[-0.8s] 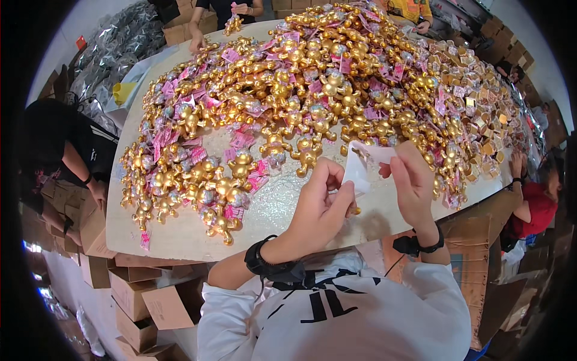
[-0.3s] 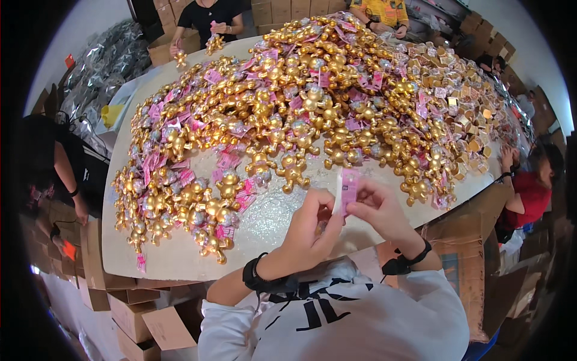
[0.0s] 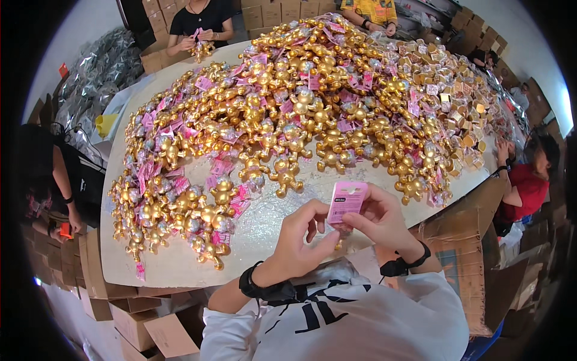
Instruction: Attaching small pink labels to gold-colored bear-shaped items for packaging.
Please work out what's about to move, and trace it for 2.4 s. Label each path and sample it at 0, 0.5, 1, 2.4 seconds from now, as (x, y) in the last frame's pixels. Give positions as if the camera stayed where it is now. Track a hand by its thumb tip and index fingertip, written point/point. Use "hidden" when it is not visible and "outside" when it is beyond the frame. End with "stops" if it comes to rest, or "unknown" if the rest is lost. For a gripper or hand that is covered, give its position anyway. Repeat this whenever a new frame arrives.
pink folded label: (347, 202) (338, 193) (326, 208) (119, 252)
gold bear figure: (341, 238) (336, 221) (339, 234) (107, 252)
left hand: (334, 229)/(335, 218) (329, 212)/(327, 209) (331, 225)/(327, 213) (122, 254)/(117, 255)
right hand: (348, 218)/(344, 198) (345, 208)/(339, 198) (341, 216)/(339, 211) (314, 216)/(309, 205)

